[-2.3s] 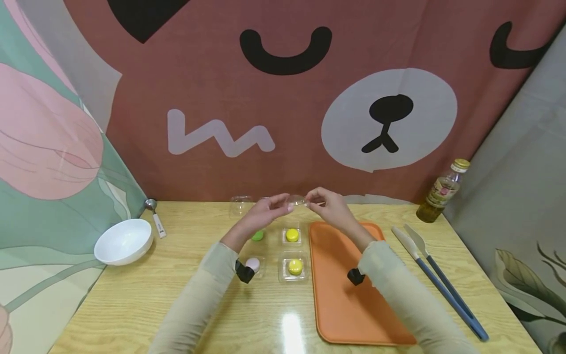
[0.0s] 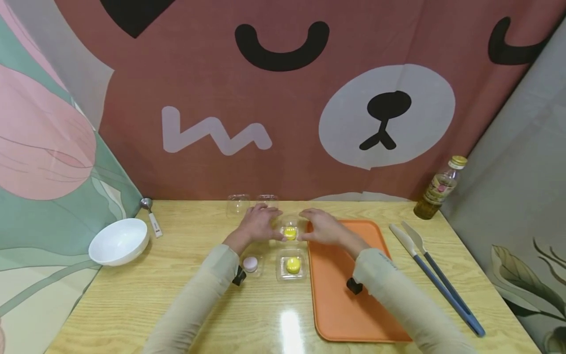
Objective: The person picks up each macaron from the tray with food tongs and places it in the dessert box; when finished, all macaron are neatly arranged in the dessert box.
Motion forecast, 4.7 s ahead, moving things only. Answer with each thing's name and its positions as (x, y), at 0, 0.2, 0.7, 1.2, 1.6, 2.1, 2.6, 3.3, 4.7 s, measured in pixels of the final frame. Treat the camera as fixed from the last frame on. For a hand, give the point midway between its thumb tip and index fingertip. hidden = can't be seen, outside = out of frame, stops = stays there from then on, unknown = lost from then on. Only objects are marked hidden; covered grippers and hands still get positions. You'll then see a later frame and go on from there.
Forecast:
left hand: (286, 226) (286, 228) (285, 230) (284, 232) (284, 231) (284, 232) (283, 229) (248, 225) (250, 228)
right hand: (300, 226) (299, 227) (300, 230) (299, 231) (299, 231) (299, 231) (299, 231) (301, 229) (279, 204)

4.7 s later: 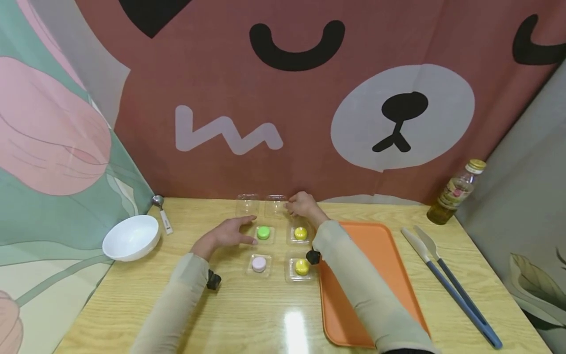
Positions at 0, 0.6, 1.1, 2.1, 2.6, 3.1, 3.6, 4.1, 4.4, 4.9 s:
clear plastic dome lid: (276, 205) (276, 205) (280, 204) (279, 196) (273, 195) (269, 206) (269, 215) (265, 217) (264, 223) (264, 229)
left hand: (259, 228) (259, 228) (259, 229) (257, 206) (266, 198) (262, 205) (264, 213) (263, 215) (261, 219) (260, 223)
right hand: (288, 204) (289, 210) (294, 202) (291, 196) (285, 193) (280, 206) (277, 214) (276, 215) (274, 220) (274, 228)

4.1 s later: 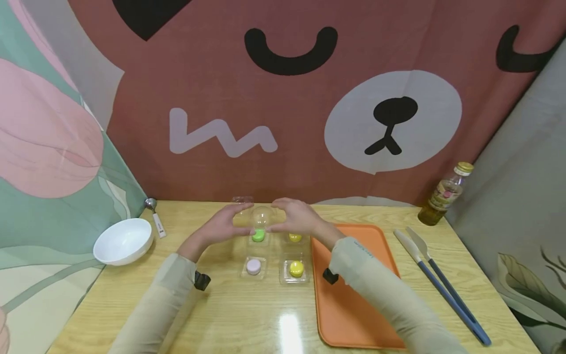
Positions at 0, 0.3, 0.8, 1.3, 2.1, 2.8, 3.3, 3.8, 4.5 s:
clear plastic dome lid: (260, 219) (259, 225) (258, 231) stops
left hand: (258, 217) (256, 221) (255, 225) (254, 230) (253, 231) (253, 231) (253, 231) (245, 226) (223, 211)
right hand: (270, 217) (269, 222) (268, 230) (269, 242) (268, 240) (267, 235) (268, 232) (270, 227) (264, 266)

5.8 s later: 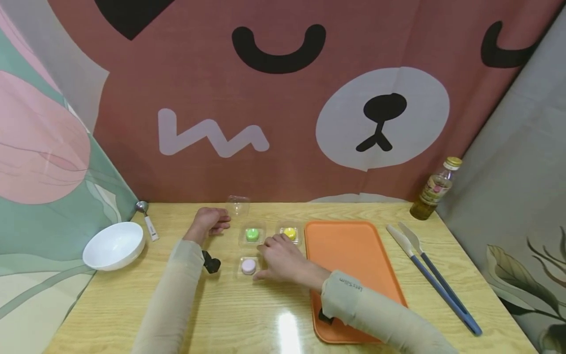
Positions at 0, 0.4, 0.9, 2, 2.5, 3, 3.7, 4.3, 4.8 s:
clear plastic dome lid: (237, 206) (236, 202) (243, 199) (255, 209) (259, 214) (253, 223) (250, 254) (248, 264) (249, 265)
left hand: (229, 212) (227, 208) (232, 203) (246, 215) (250, 211) (248, 218) (245, 249) (245, 260) (246, 261)
right hand: (257, 265) (257, 265) (258, 264) (265, 219) (270, 216) (264, 223) (259, 250) (260, 262) (260, 263)

